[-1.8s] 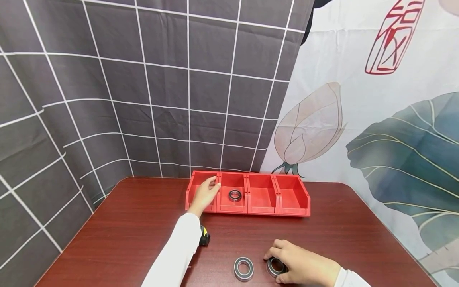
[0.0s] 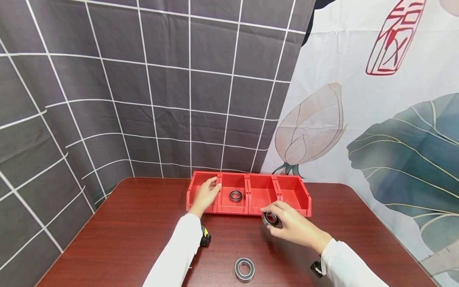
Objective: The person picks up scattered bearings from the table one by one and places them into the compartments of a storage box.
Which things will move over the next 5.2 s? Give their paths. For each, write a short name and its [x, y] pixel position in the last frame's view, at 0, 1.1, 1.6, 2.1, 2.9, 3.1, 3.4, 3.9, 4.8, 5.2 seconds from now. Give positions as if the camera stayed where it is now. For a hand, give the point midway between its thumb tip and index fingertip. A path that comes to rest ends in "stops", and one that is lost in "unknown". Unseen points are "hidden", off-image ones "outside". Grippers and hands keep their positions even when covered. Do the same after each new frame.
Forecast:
metal ball bearing: [270, 218] [263, 193] [261, 192] stops
right hand: [267, 222] [260, 194] stops

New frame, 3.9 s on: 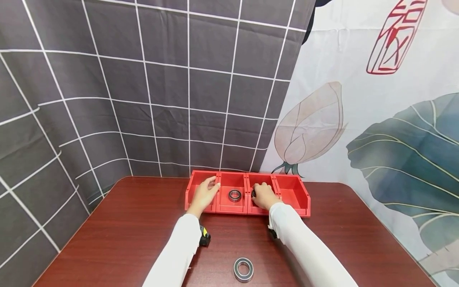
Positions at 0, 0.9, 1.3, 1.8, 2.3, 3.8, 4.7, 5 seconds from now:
right hand: [256, 195] [257, 196] [256, 196] [256, 190] [257, 194] [239, 259] [240, 277] [240, 277]

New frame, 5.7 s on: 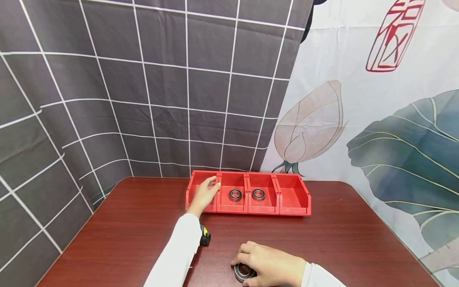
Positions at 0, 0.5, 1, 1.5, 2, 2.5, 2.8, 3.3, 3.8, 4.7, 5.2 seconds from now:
metal ball bearing: [244, 271] [252, 257] [262, 244] [273, 226] [286, 211] [293, 198] [293, 195] [290, 193] stops
right hand: [241, 277] [248, 262] [258, 248] [270, 230] [284, 213] [291, 198] [291, 196] [289, 194] [288, 194] [284, 193] [284, 194]

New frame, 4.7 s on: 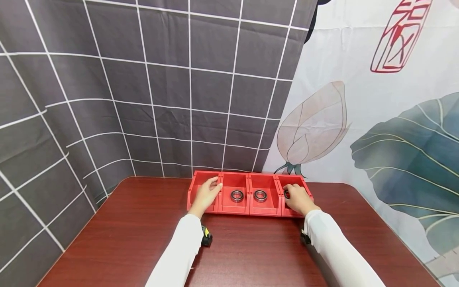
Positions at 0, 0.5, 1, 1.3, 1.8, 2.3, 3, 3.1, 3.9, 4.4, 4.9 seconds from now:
right hand: [287, 194] [286, 195] [286, 195] [285, 196] [286, 196] [286, 196] [287, 196] [287, 196] [288, 200] [283, 205] [280, 212]

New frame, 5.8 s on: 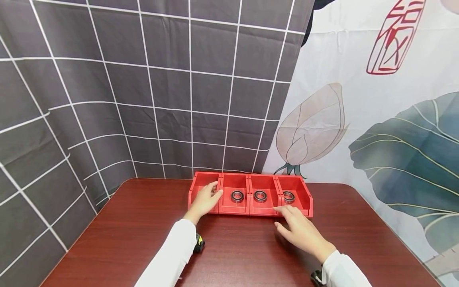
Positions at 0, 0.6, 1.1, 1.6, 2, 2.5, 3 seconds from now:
left hand: [223, 187] [229, 199] [233, 211] [238, 222] [239, 224] [238, 226] unknown
right hand: [278, 218] [273, 218] [269, 217] [264, 221] [265, 223] stops

